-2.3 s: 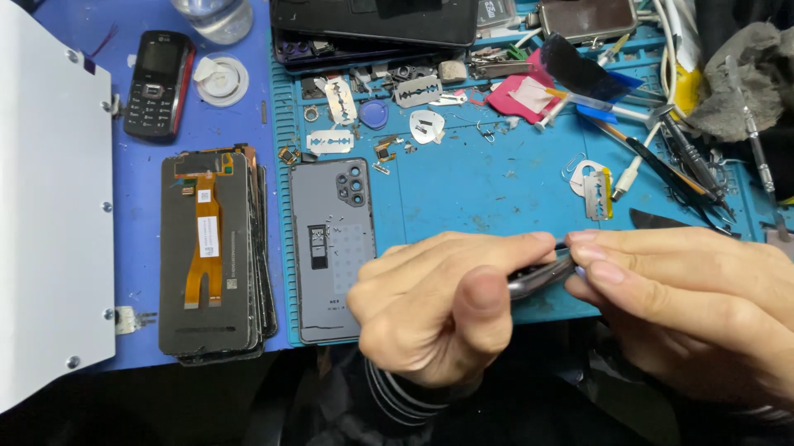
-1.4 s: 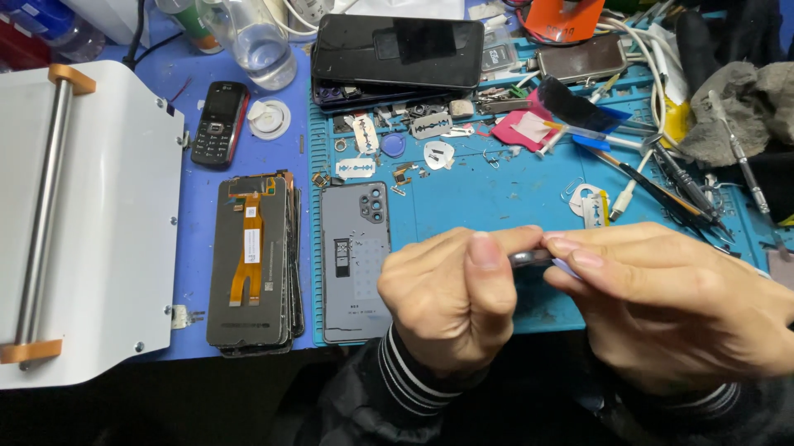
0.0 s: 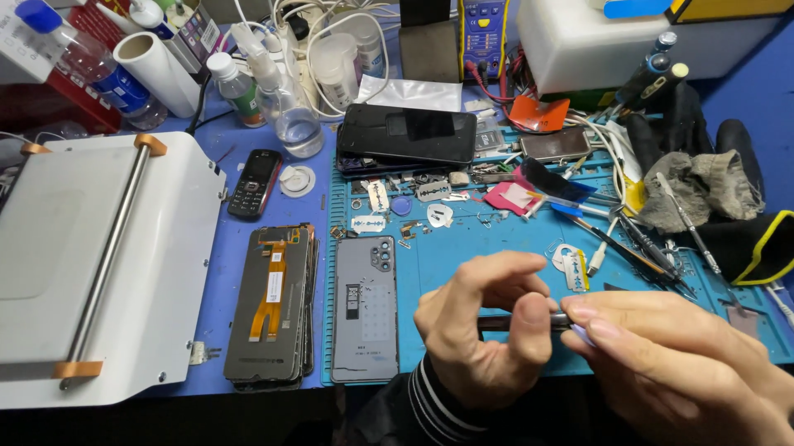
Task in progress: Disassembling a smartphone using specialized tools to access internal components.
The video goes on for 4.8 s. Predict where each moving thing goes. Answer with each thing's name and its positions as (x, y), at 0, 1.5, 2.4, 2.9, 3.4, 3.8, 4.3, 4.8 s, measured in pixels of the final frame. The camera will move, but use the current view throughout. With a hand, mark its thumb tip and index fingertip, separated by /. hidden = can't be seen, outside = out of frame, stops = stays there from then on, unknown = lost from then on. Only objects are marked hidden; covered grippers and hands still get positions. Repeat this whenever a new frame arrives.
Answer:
smartphone body with exposed battery and boards: (521, 321) (499, 317) (506, 324) (523, 341) (539, 338) stops
black phone midframe with orange antenna: (521, 325) (499, 322) (508, 324) (526, 339) (565, 306) (600, 276) (528, 247) (513, 249)
light purple pry pick: (581, 332) hidden hidden hidden hidden (570, 300) stops
black SM-A325F flex cable: hidden hidden (528, 306) (540, 323) stops
left hand: (537, 293)/(536, 262) (507, 321)/(430, 243) (453, 357)/(423, 253) (369, 379)/(316, 336) (375, 369)/(330, 336) (425, 360)/(426, 333) (489, 352)/(487, 331) (500, 352)/(494, 331)
right hand: (589, 379)/(592, 327) (563, 303)/(556, 292) (549, 388)/(526, 291) (556, 392)/(537, 301) unknown

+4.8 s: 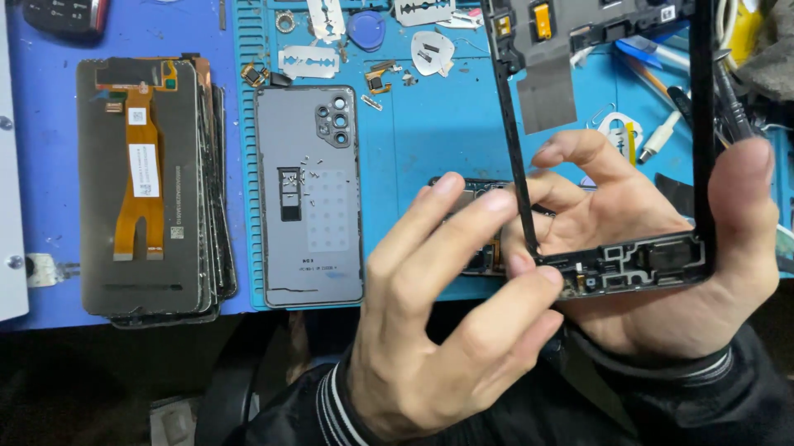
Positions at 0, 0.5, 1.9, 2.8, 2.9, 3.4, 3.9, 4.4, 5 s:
black phone midframe with orange antenna: (608, 124) (474, 137) (348, 193) (358, 209) stops
left hand: (547, 307)/(549, 278) (451, 321)/(363, 238) (390, 309)/(377, 276) (504, 419)/(494, 414) (502, 416)/(491, 411) (484, 388)/(480, 385) (481, 383)/(482, 375) (483, 384)/(479, 381) (486, 397)/(478, 391)
right hand: (754, 164)/(543, 157) (505, 240)/(466, 180) unknown

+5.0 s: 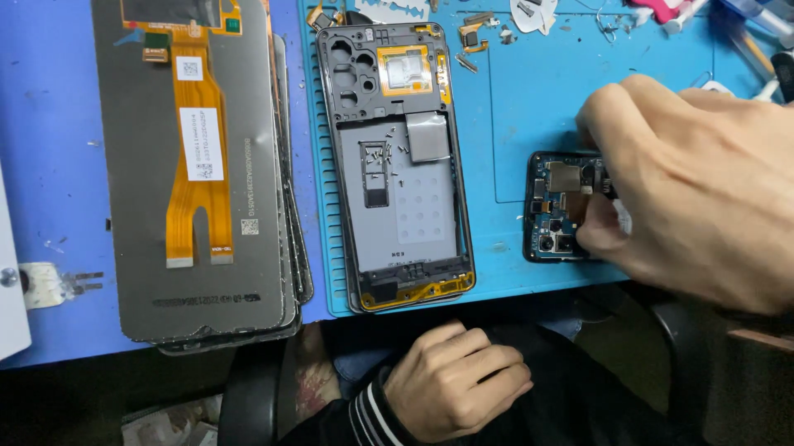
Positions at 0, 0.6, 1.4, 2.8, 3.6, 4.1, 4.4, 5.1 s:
left hand: (535, 379)/(522, 373) (534, 380)/(514, 379) (533, 380)/(519, 376) outside (759, 283)/(778, 164) (726, 286)/(775, 160) (731, 287)/(778, 160) (779, 275)/(775, 162)
right hand: (592, 198)/(623, 144) (604, 174)/(618, 149) (604, 185)/(609, 125) (767, 261)/(768, 245) (785, 252)/(736, 209) (778, 252)/(727, 207) (763, 280)/(731, 204) outside/(725, 214)

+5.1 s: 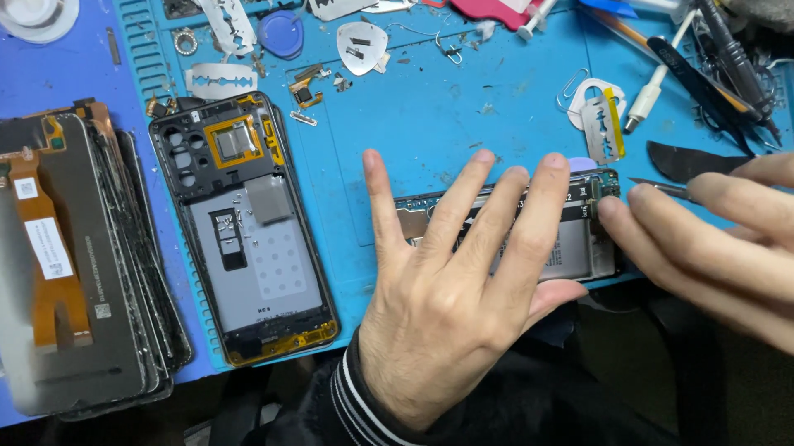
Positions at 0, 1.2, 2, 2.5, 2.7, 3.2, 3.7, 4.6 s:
left hand: (605, 284)/(556, 168) (596, 286)/(545, 174) (599, 280)/(581, 178) (596, 279)/(553, 196) (598, 278)/(550, 199) (597, 283)/(547, 202) (596, 282)/(545, 203) (592, 288)/(552, 199)
right hand: (705, 208)/(604, 203) (636, 252)/(596, 193) (645, 223)/(607, 166) (660, 217)/(585, 171) (675, 194)/(578, 163) (664, 189)/(608, 144) (668, 206)/(599, 165) (676, 177)/(626, 154)

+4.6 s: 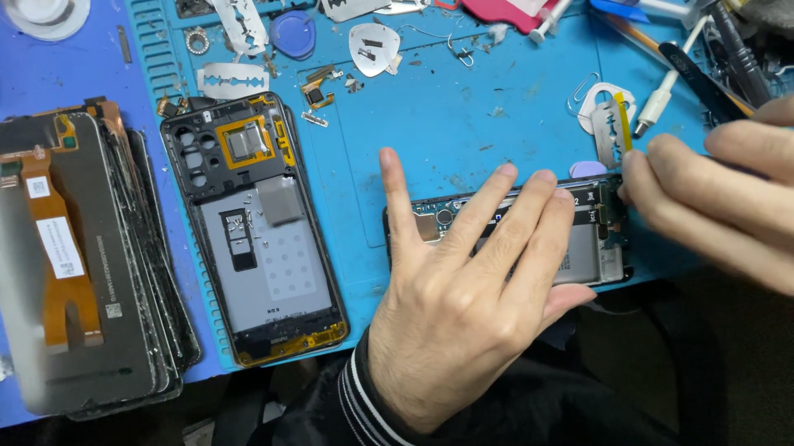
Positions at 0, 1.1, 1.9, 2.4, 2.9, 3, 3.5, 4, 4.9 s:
black SM-A325F flex cable: (533, 216) (551, 213) (637, 215) (208, 248) (247, 260) stops
dark gray precision screwdriver: (741, 57) (741, 57) (741, 57) (741, 57) (741, 57) (741, 57) (741, 57) (741, 57) (764, 60)
left hand: (605, 289)/(565, 199) (630, 288)/(578, 179) outside outside (555, 363)/(564, 345) (559, 327)/(572, 303) (616, 313)/(555, 232) (634, 318)/(558, 232) (631, 341)/(548, 228)
right hand: (688, 178)/(638, 154) (676, 217)/(622, 177) (604, 238)/(628, 225) (235, 311)/(227, 267) outside (791, 229)/outside (771, 281)/(742, 213) outside (751, 70)/(771, 19)

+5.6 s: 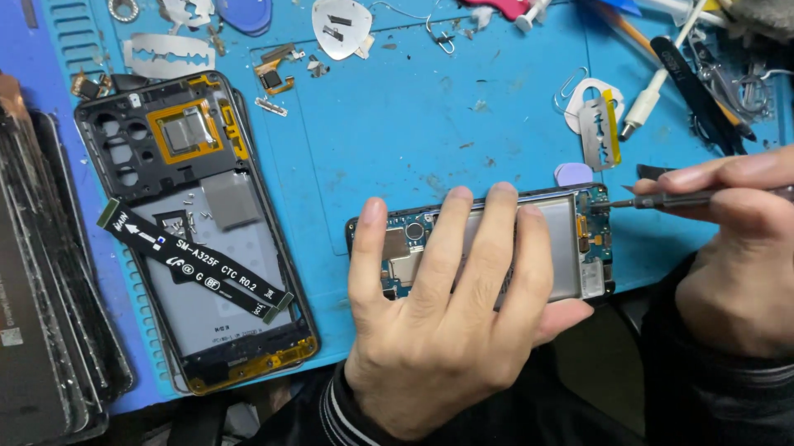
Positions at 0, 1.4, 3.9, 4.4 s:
dark gray precision screwdriver: (707, 197) (721, 192) (747, 173) (723, 182)
left hand: (599, 317)/(528, 218) (608, 308)/(530, 214) stops
right hand: (768, 194)/(723, 189) (771, 188)/(723, 190) (757, 212)/(779, 80) (740, 227)/(701, 174)

